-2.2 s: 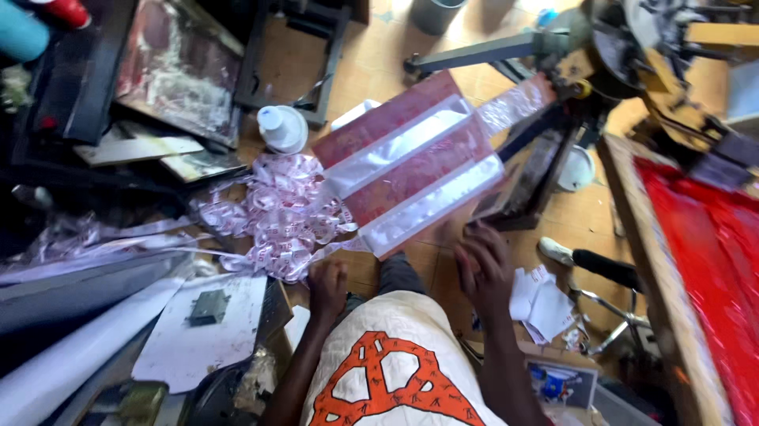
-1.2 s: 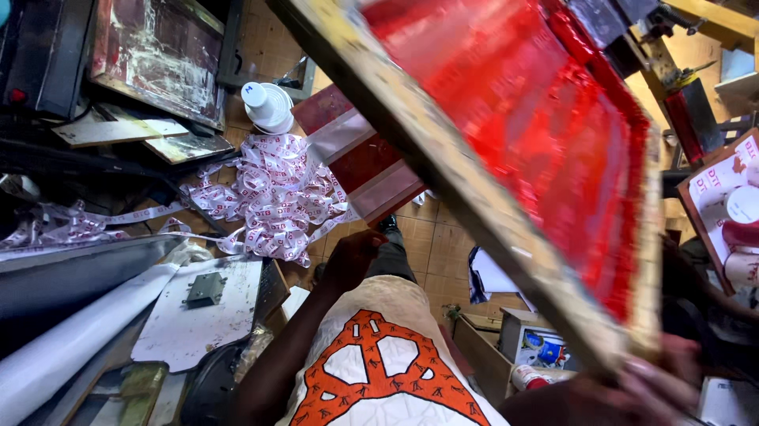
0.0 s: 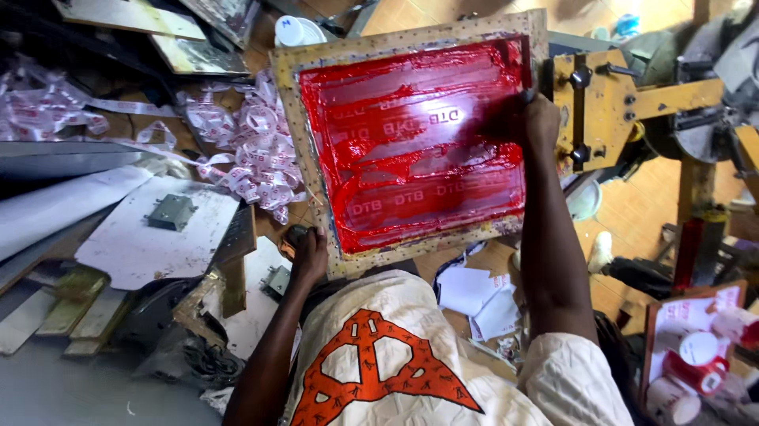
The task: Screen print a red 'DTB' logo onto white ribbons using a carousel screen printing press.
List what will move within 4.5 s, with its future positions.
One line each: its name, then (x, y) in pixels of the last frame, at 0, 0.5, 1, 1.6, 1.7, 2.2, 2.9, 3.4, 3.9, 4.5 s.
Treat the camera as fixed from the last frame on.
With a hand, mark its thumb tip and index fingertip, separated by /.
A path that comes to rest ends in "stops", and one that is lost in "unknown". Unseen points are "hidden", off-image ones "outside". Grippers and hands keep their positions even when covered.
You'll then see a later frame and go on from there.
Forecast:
wooden screen frame with red ink: (413, 142) (409, 144) (415, 146) (402, 149) (405, 148) (414, 144) (406, 153) (427, 149) (425, 149) (426, 163)
small dark squeegee: (512, 116) (515, 190) (345, 225) (510, 187) (505, 188) (345, 221) (508, 115) (437, 119) (320, 156) (516, 113)
left hand: (323, 239)/(320, 231) (336, 264)/(334, 251) (339, 264)/(336, 265) (330, 252)/(328, 264) (331, 254)/(328, 266) (334, 257)/(329, 256) (328, 251)/(325, 264) (341, 265)/(340, 263) (345, 263)/(338, 272) (345, 268)/(334, 274)
right hand: (519, 115)/(532, 108) (516, 190)/(528, 183) (359, 223)/(379, 215) (513, 187)/(530, 181) (508, 187)/(523, 184) (367, 222)/(376, 215) (517, 115)/(536, 101) (451, 120)/(461, 116) (342, 151)/(356, 145) (527, 113)/(543, 103)

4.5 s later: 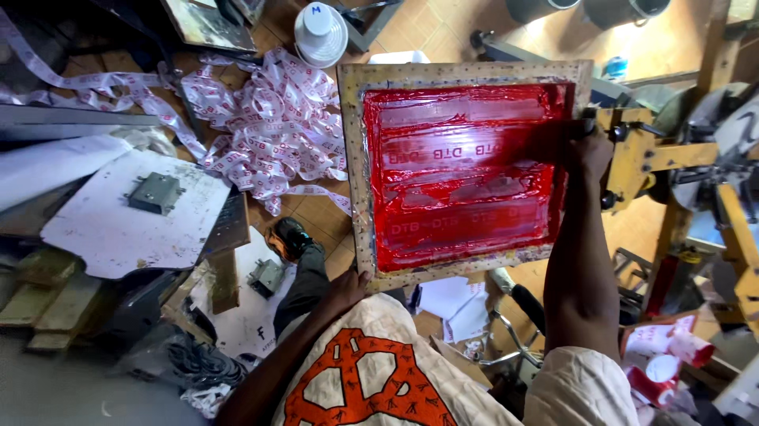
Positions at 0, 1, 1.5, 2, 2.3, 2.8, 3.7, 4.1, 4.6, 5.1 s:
wooden screen frame with red ink: (465, 175) (469, 166) (460, 168) (473, 170) (540, 191) (668, 250) hidden hidden hidden hidden
small dark squeegee: (563, 140) (410, 165) (562, 175) (616, 185) (711, 206) outside hidden hidden hidden hidden
white satin ribbon: hidden hidden hidden hidden hidden (445, 220) (451, 214) (452, 212) (498, 242) (415, 221)
left hand: (372, 272)/(358, 277) (371, 274)/(361, 280) (362, 263)/(356, 270) (373, 274)/(364, 282) (389, 322)/(378, 335) (389, 242)/(384, 258) (370, 235)/(366, 236) (367, 231)/(365, 233) (387, 235)/(380, 236) (239, 248)/(238, 254)
right hand: (567, 140)/(583, 133) (414, 167)/(428, 160) (565, 168)/(578, 162) (502, 249)/(499, 237) (478, 371)/(486, 351) (620, 398)/(643, 388) (535, 214)/(521, 214) (561, 202)/(551, 195) (600, 272)/(608, 252) (538, 208)/(543, 202)

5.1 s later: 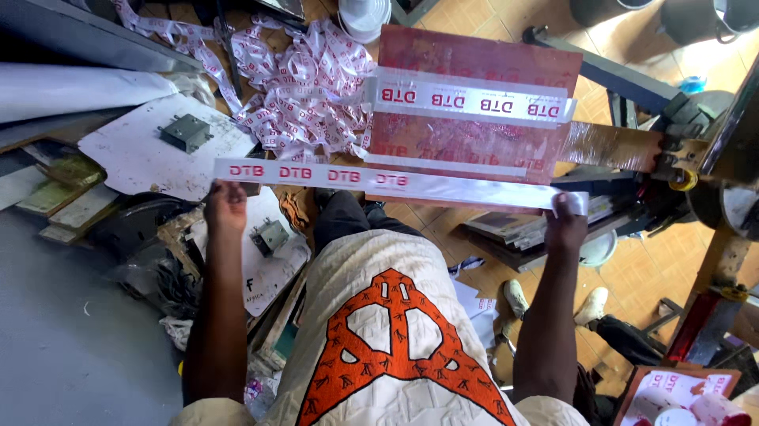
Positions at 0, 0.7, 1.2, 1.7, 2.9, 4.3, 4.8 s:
white satin ribbon: (403, 183) (371, 174) (372, 175) (447, 179) (448, 196) stops
white satin ribbon: (468, 101) (468, 101) (468, 101) (468, 101) (461, 99) (374, 107) (373, 108)
left hand: (222, 175)/(220, 180) (169, 162)/(168, 166) (182, 163)/(178, 165) (307, 148)/(309, 159) (363, 99)/(360, 105) (170, 110)/(168, 113) (176, 110)/(181, 113)
right hand: (548, 198)/(556, 192) (550, 183)/(550, 186) (549, 185)/(552, 185) (525, 195)/(544, 207) (505, 161)/(505, 166) (563, 123)/(568, 127) (559, 127)/(562, 138)

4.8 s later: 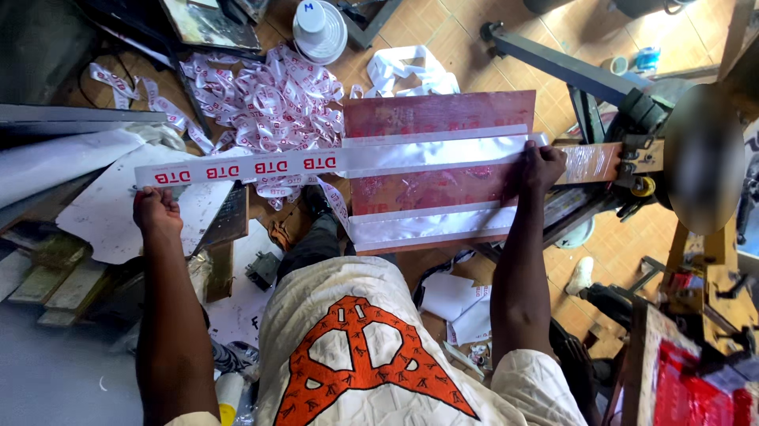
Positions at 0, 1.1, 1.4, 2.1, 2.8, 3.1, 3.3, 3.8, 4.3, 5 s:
white satin ribbon: (350, 160) (440, 155) (440, 152) (413, 154) (449, 147) (456, 150) (458, 152) (497, 143) (505, 146) (527, 155)
left hand: (149, 183)/(155, 185) (387, 207)/(392, 174) (368, 207)/(377, 179) (469, 181)/(472, 171) (502, 169)/(512, 154) (498, 173)/(506, 162) (490, 171)/(498, 162) (507, 160)/(500, 159) (514, 161)/(505, 159) (518, 183)/(515, 151)
right hand: (531, 142)/(536, 151) (413, 176)/(429, 151) (508, 164)/(515, 160) (490, 253)/(490, 243) (570, 376)/(546, 318) (487, 253)/(479, 241) (504, 200)/(500, 195) (509, 168)/(506, 161) (504, 155)/(506, 154) (550, 157)/(545, 176)

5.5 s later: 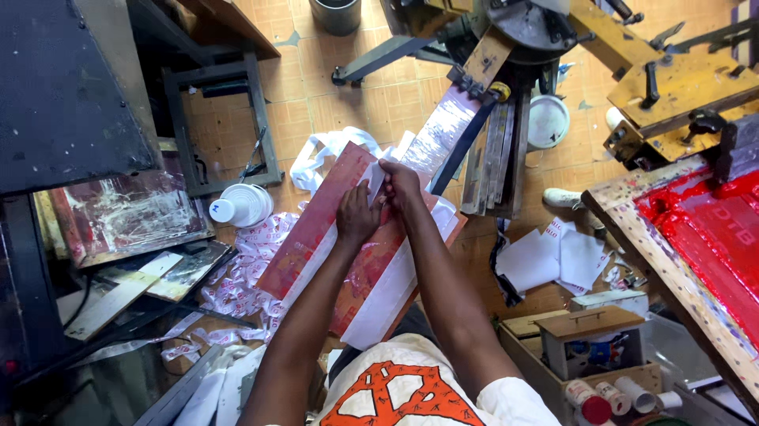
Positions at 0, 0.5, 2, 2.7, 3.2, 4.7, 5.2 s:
white satin ribbon: (370, 180) (364, 193) (335, 239) (323, 244) stops
left hand: (385, 198)/(369, 181) (386, 205)/(376, 190) (307, 327)/(297, 323) (294, 331)/(305, 335) (320, 300)/(297, 288) (440, 172)/(428, 137) (360, 327)/(362, 317)
right hand: (377, 159)/(383, 173) (387, 168)/(391, 169) (364, 234)/(358, 205) (328, 289)/(320, 252) (313, 324)/(305, 310) (426, 167)/(432, 128) (357, 340)/(347, 320)

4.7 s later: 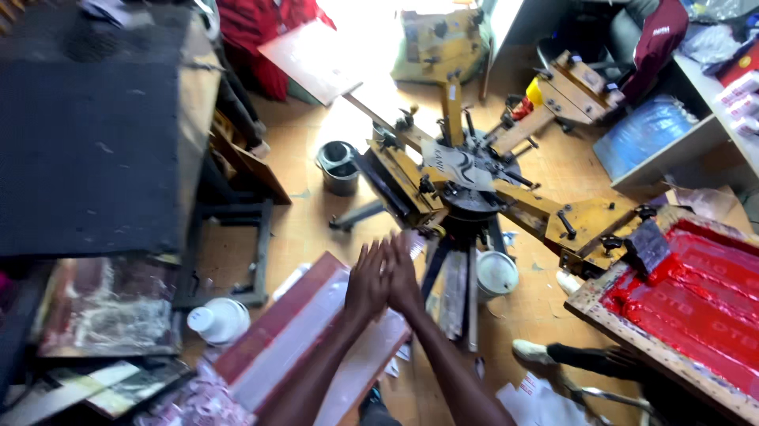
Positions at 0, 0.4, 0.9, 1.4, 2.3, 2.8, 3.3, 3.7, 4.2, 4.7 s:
wooden screen frame with red ink: (694, 302) (694, 302) (553, 408) (397, 333) (302, 338) (317, 349) (320, 350) (320, 343) (335, 326) (328, 328)
small dark squeegee: (646, 248) (646, 248) (496, 301) (411, 268) (370, 261) (360, 266) (360, 285) (396, 317) outside (388, 316)
white satin ribbon: (362, 367) (362, 367) (329, 394) hidden hidden hidden hidden hidden hidden hidden
yellow press carousel: (465, 172) (465, 172) (419, 222) (403, 232) (482, 170) stops
left hand: (390, 271)/(384, 247) (308, 406)/(313, 401) outside outside outside outside outside outside outside outside
right hand: (380, 265)/(386, 241) (303, 414)/(298, 392) outside outside (358, 321)/(335, 313) (366, 265)/(374, 253) (371, 291)/(374, 280) (403, 318)/(408, 304) (311, 423)/(317, 412) (396, 320)/(399, 308)

